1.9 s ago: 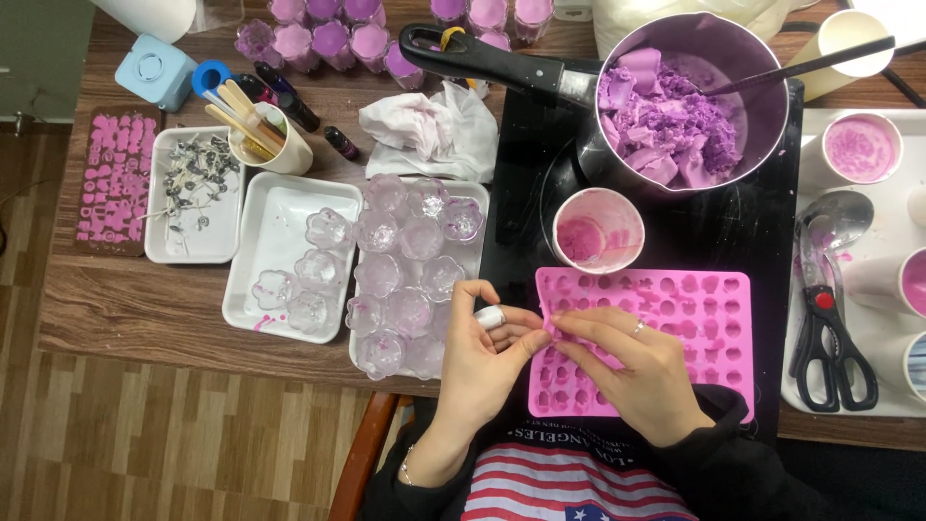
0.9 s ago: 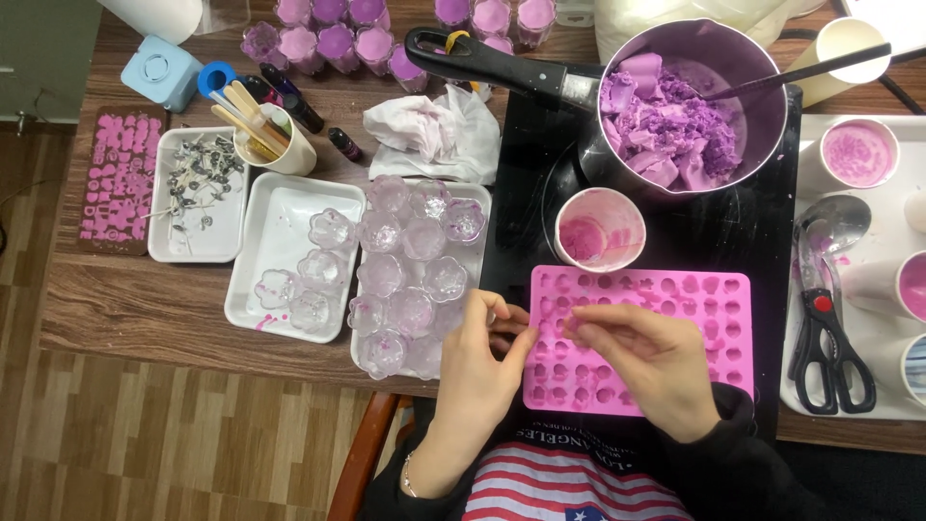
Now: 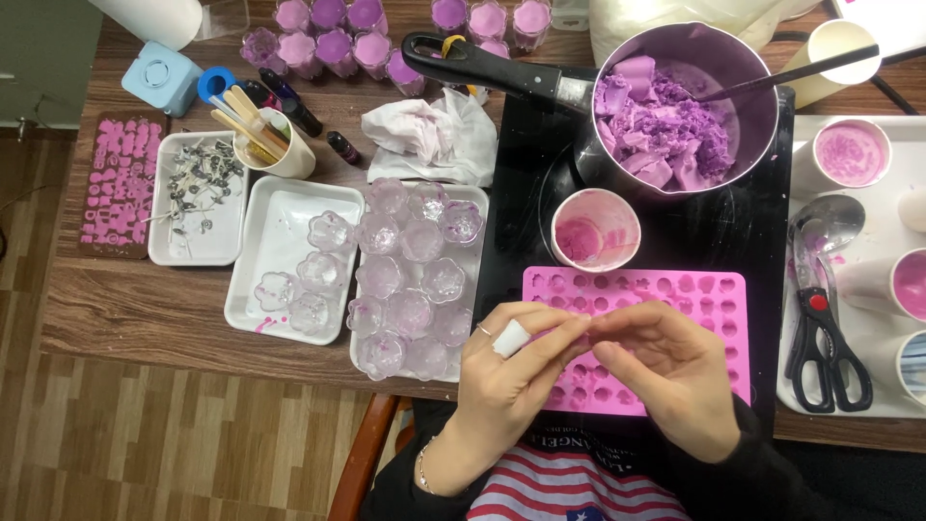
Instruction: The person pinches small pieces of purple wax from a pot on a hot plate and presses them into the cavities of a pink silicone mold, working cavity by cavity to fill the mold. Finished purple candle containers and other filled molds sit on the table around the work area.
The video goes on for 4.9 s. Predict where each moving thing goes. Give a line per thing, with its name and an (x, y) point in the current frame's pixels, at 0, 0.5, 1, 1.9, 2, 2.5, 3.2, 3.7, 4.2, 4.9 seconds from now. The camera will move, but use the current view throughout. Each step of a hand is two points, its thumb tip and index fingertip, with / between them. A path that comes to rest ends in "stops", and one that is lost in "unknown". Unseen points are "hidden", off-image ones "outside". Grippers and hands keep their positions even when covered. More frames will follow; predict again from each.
small pink wax piece: (589, 336) (619, 270) hidden hidden hidden hidden hidden hidden hidden hidden
small pink wax piece: hidden hidden hidden hidden hidden hidden hidden (592, 333) (599, 329) (604, 306)
left hand: (579, 349)/(584, 317) (576, 316)/(573, 277) (544, 310)/(528, 272) (547, 310)/(546, 292) (553, 316)/(543, 290) (563, 327)/(528, 281) (558, 322)/(523, 285) (546, 315)/(515, 281) (570, 327)/(566, 300) (594, 318)/(594, 295)
right hand: (606, 353)/(599, 323) (626, 292)/(630, 268) (642, 280)/(649, 263) (586, 338)/(582, 309) (585, 339)/(579, 309) (585, 341)/(584, 311) (581, 349)/(575, 319) (597, 347)/(598, 326) (603, 343)/(610, 320) (609, 327)/(614, 293)

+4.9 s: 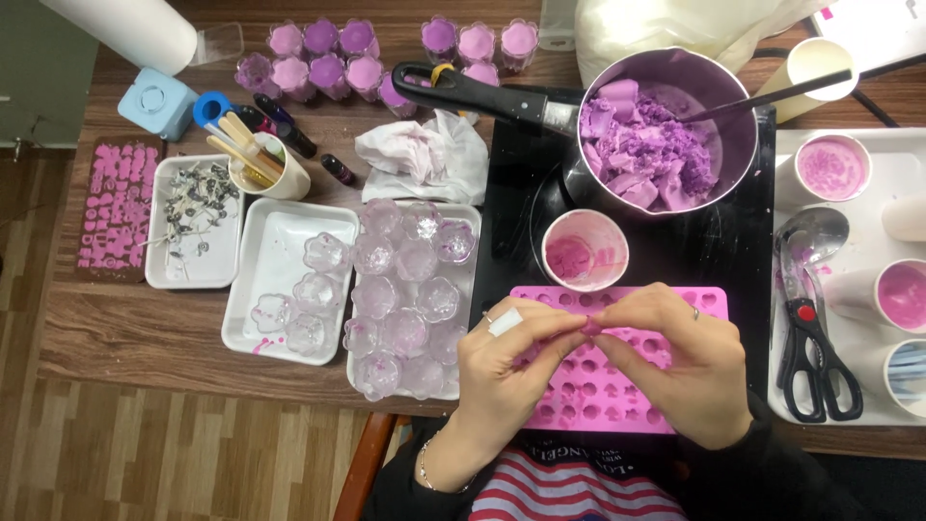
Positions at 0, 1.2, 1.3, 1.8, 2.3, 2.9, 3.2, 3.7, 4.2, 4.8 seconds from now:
small pink wax piece: hidden hidden hidden hidden hidden hidden (579, 350) (580, 357) (581, 345) (609, 256)
left hand: (581, 338)/(579, 316) (524, 352)/(500, 308) (530, 354)/(493, 300) (545, 349)/(532, 317) (549, 348)/(515, 303) (541, 342)/(505, 303) (528, 337)/(511, 308) (580, 376)/(584, 344) (572, 362)/(567, 340) (534, 335)/(530, 315)
right hand: (596, 346)/(599, 313) (570, 366)/(570, 340) (570, 364)/(568, 338) (570, 362)/(568, 338) (567, 368)/(561, 336) (572, 364)/(567, 345) (589, 364)/(584, 343) (586, 373)/(588, 346) (600, 365)/(590, 332) (619, 272)/(620, 249)

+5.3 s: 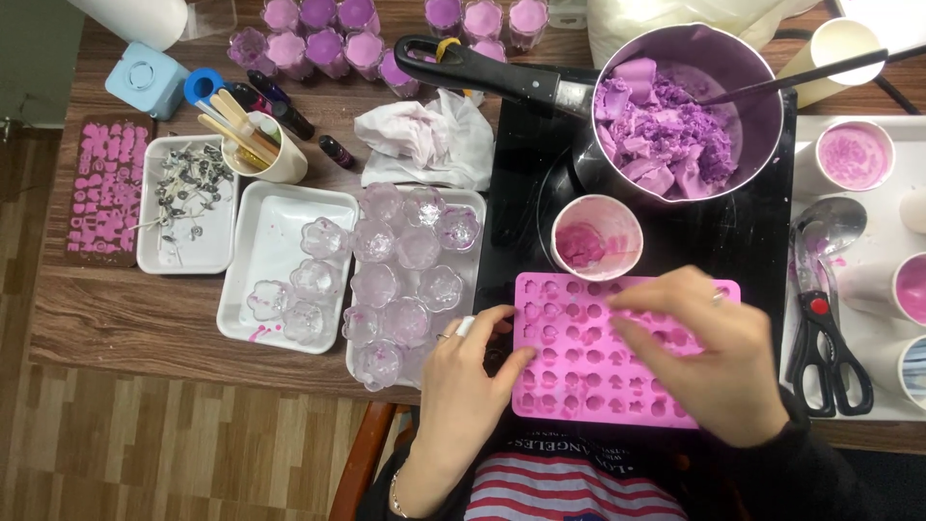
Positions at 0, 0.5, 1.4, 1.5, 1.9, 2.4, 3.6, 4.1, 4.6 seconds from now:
small pink wax piece: hidden hidden hidden hidden hidden hidden (570, 329) (675, 168) hidden
left hand: (532, 351)/(510, 311) (538, 355)/(504, 294) (545, 349)/(525, 299) (545, 351)/(525, 300) (546, 350)/(520, 297) (548, 348)/(522, 298) (543, 346)/(507, 293) (550, 344)/(530, 288) (543, 331)/(541, 309)
right hand: (617, 326)/(615, 305) (572, 360)/(563, 330) (558, 347)/(559, 316) (557, 346)/(560, 318) (561, 346)/(558, 327) (557, 348)/(560, 324) (578, 348)/(574, 328) (684, 172)/(703, 167) (660, 252)/(666, 247)

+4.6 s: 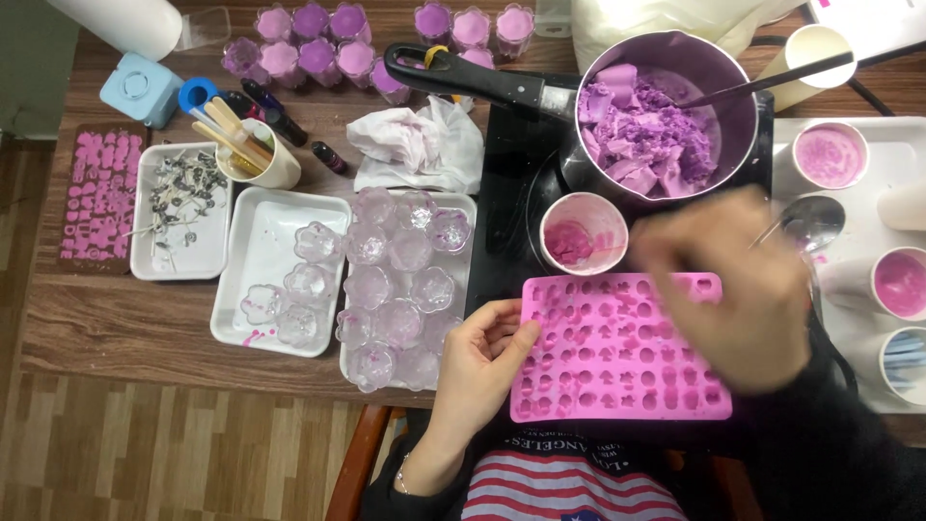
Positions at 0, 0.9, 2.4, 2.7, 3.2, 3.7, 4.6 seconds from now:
pink silicone mold: (622, 347) (617, 346) (616, 344) (617, 344) (616, 344) (620, 332) (607, 335)
left hand: (536, 327)/(534, 306) (526, 323)/(503, 291) (525, 323)/(488, 281) (525, 323)/(489, 281) (524, 329)/(479, 286) (527, 334)/(486, 296) (537, 319)/(543, 308)
right hand: (646, 244)/(651, 239) (561, 347)/(556, 320) (566, 347)/(559, 320) (566, 349)/(563, 324) (566, 352)/(564, 328) (561, 352)/(568, 327) (570, 329)/(567, 304)

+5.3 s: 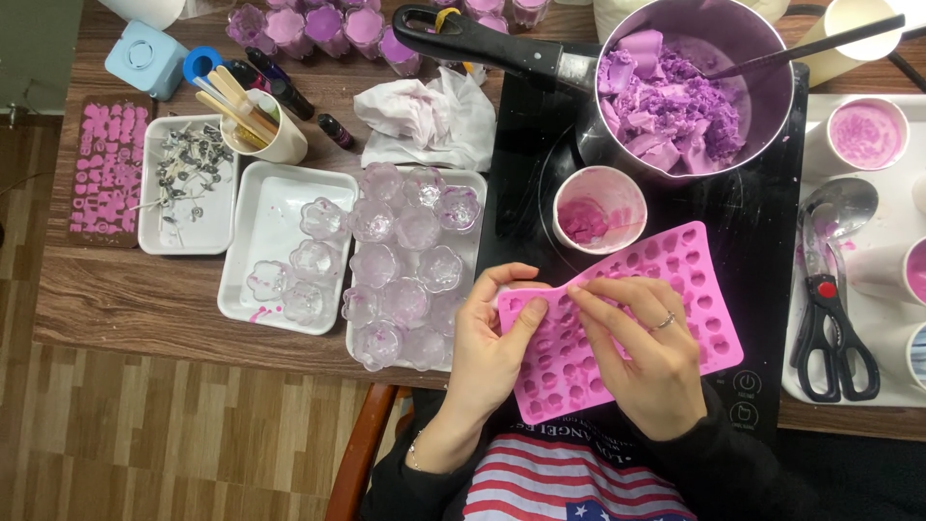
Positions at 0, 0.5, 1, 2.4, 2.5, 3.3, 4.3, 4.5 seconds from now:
small pink wax piece: hidden hidden (583, 296) (607, 339) (605, 335) (628, 255) hidden hidden
left hand: (541, 301)/(536, 272) (539, 295)/(510, 263) (539, 280)/(528, 254) (594, 350)/(599, 317) (594, 349)/(603, 316) (582, 325)/(579, 291) (543, 310)/(513, 256) (543, 309)/(492, 244)
right hand: (583, 313)/(576, 289) (575, 315)/(575, 279) (593, 312)/(588, 290) (635, 334)/(615, 326) (631, 339)/(612, 328) (642, 275)/(632, 266) (590, 326)/(588, 296) (586, 326)/(583, 291)

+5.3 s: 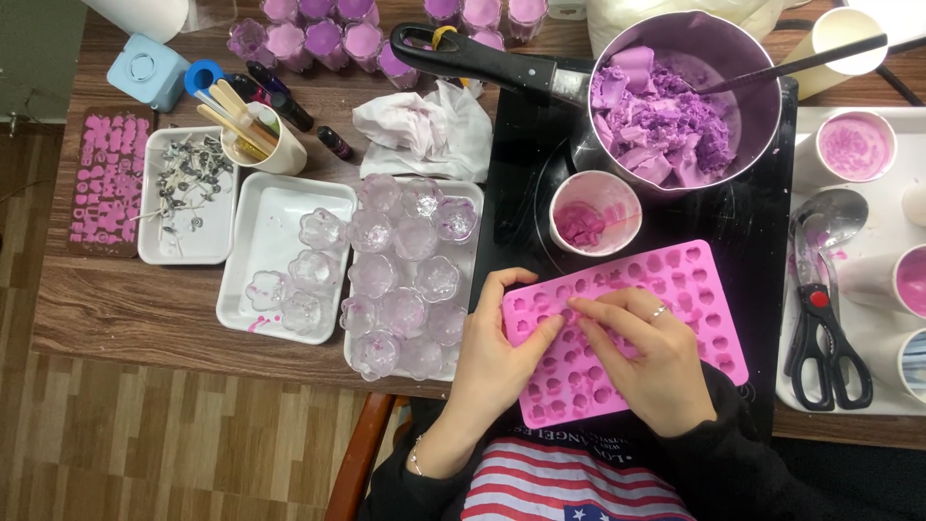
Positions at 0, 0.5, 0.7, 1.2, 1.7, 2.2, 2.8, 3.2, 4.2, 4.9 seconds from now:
small pink wax piece: hidden hidden hidden hidden hidden (592, 329) (617, 329) (608, 306) hidden hidden
left hand: (559, 318)/(534, 280) (563, 330)/(530, 262) (564, 331)/(529, 263) (565, 331)/(526, 266) (562, 328)/(519, 268) (553, 317)/(515, 262) (548, 313)/(513, 253) (547, 304)/(510, 247) (530, 312)/(502, 269) (552, 328)/(506, 261)
right hand: (583, 328)/(574, 301) (581, 324)/(580, 304) (581, 323)/(580, 307) (597, 327)/(602, 312) (581, 341)/(580, 313) (602, 343)/(602, 323) (632, 336)/(622, 314) (629, 326)/(621, 304) (620, 304)/(616, 277) (585, 341)/(583, 307)

